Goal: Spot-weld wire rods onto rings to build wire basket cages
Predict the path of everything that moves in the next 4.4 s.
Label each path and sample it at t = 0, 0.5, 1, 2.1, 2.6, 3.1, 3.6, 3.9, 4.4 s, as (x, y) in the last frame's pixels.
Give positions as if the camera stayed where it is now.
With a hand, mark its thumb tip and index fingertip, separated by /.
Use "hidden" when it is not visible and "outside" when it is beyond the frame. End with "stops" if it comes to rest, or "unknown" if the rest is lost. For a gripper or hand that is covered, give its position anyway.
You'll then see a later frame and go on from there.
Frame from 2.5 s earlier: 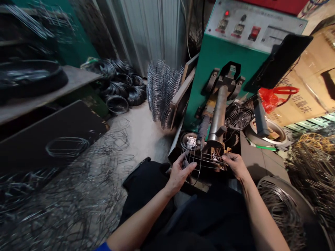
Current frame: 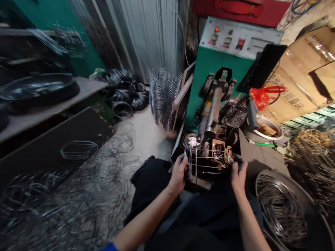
wire basket cage: (208, 160) (202, 210) (198, 206) (200, 194) (198, 189) (198, 189) (199, 190) (199, 189) (200, 186)
left hand: (190, 157)/(189, 156) (180, 177)/(182, 172) (189, 170)/(193, 166) (191, 152)/(194, 153) (190, 149)/(194, 149) stops
right hand: (233, 163)/(234, 157) (212, 177)/(209, 179) (214, 178)/(210, 170) (213, 158)/(209, 153) (213, 154)/(208, 150) stops

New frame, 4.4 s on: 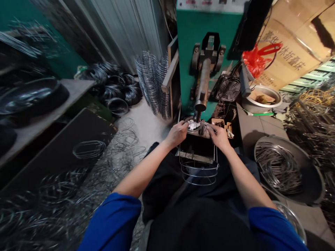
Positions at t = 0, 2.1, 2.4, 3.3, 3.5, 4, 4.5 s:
wire basket cage: (199, 157) hidden (195, 145) (188, 137) (188, 135) (185, 128) (185, 126)
right hand: (207, 126)/(204, 124) (274, 197)/(272, 191) (257, 152)/(253, 149) (201, 136)/(196, 132) (200, 133)/(196, 132) (198, 127)/(193, 125) (201, 124)/(201, 127)

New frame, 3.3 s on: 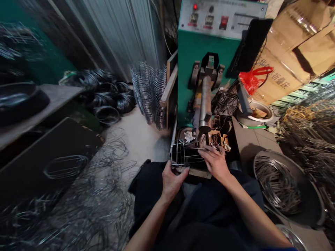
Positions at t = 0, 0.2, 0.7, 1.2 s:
wire basket cage: (189, 158) (189, 156) (186, 148) (186, 145)
left hand: (187, 168)/(179, 167) (186, 165)/(178, 163) (184, 159)/(174, 159) (183, 155)/(174, 155)
right hand: (204, 156)/(197, 152) (202, 153)/(198, 152) (201, 148)/(196, 145) (204, 143)/(204, 147)

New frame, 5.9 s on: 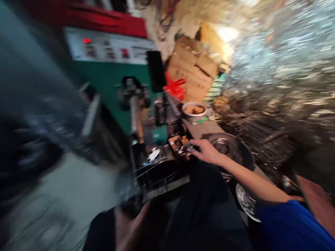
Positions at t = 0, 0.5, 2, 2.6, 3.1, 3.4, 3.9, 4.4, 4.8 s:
wire basket cage: (144, 183) (143, 178) (134, 175) (135, 172) (133, 168) (140, 170) hidden hidden hidden
left hand: (147, 196)/(135, 198) (144, 200)/(129, 206) (141, 197)/(127, 204) (139, 195)/(124, 203) (135, 188)/(120, 192) (134, 197)/(119, 200) unknown
right hand: (188, 151)/(184, 150) (160, 164)/(155, 165) (149, 165)/(144, 166) (149, 160)/(151, 161) (149, 156)/(150, 156) (163, 155)/(165, 153) unknown

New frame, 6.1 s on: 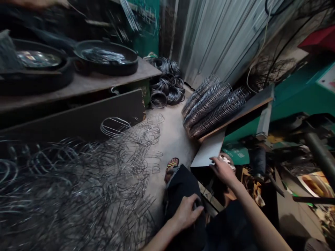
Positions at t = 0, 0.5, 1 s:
left hand: (202, 211)/(201, 208) (208, 170)/(209, 170) (210, 175)/(210, 172)
right hand: (212, 165)/(210, 161) (206, 111)/(211, 103) (212, 98)/(216, 95)

